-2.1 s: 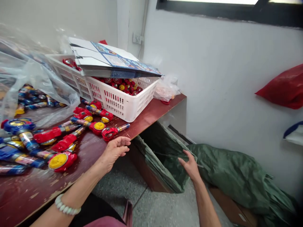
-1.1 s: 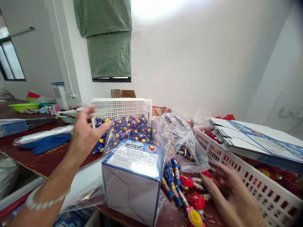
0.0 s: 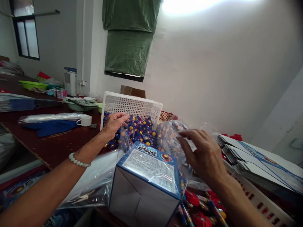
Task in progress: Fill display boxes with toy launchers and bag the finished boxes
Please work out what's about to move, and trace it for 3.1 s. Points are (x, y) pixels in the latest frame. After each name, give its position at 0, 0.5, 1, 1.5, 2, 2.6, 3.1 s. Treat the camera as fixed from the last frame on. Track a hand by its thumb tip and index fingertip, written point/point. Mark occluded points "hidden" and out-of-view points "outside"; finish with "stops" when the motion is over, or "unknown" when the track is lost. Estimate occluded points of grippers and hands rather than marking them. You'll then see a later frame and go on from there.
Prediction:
blue toy display box: (146, 183) (146, 183) (143, 189) (143, 196) (145, 189) (146, 188) (145, 186)
clear plastic packaging bag: (147, 168) (146, 170) (145, 177) (149, 185) (148, 181) (147, 188) (146, 183)
left hand: (131, 115)/(129, 118) (122, 111)/(120, 114) (131, 135)/(128, 138) (137, 169)/(143, 149) (124, 176)/(121, 164) (112, 185)/(113, 189) (122, 147)/(114, 133)
right hand: (180, 138)/(179, 136) (162, 156)/(161, 160) (145, 175)/(147, 175) (152, 188)/(156, 191) (166, 199)/(167, 168) (179, 219)/(171, 221) (181, 182)/(184, 167)

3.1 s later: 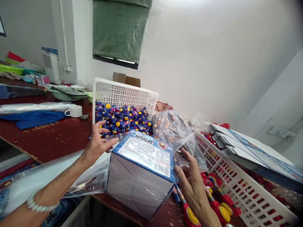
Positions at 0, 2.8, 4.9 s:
blue toy display box: (142, 173) hidden (146, 213)
clear plastic packaging bag: (143, 170) hidden (146, 205)

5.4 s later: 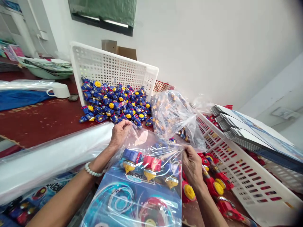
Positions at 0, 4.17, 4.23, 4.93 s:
blue toy display box: (140, 195) hidden hidden (116, 170)

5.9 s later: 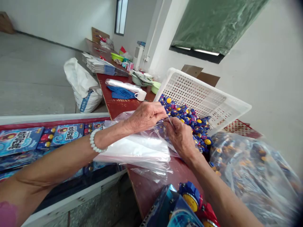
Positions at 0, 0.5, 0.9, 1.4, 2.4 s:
clear plastic packaging bag: (137, 132) (148, 120) (148, 119) (195, 121) (218, 159)
left hand: (167, 115)/(165, 119) (171, 84)/(166, 86) (192, 75)/(190, 80) (238, 52)/(237, 72) (198, 120)/(199, 115)
right hand: (165, 124)/(164, 125) (175, 148)/(175, 145) (162, 163)/(154, 145) (190, 156)/(178, 146) (294, 194)/(288, 181)

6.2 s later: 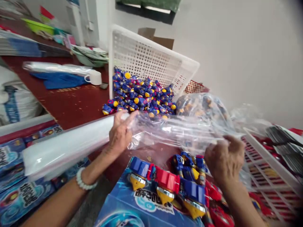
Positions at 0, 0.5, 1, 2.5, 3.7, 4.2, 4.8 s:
clear plastic packaging bag: (173, 131) (167, 133) (156, 143) (159, 165) hidden (201, 219) (205, 182)
left hand: (127, 128)/(135, 112) (132, 132)/(139, 115) (120, 169)/(119, 169) (94, 216)/(108, 202) unknown

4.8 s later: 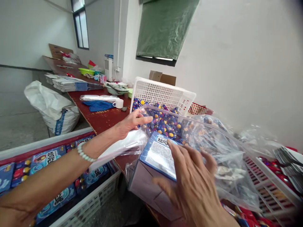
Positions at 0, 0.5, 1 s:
blue toy display box: (159, 173) (166, 177) (162, 173)
left hand: (150, 117)/(148, 114) (145, 108)/(146, 111) (147, 111)/(151, 119)
right hand: (160, 177)/(169, 150) (189, 152)/(183, 148) (155, 132)/(150, 129)

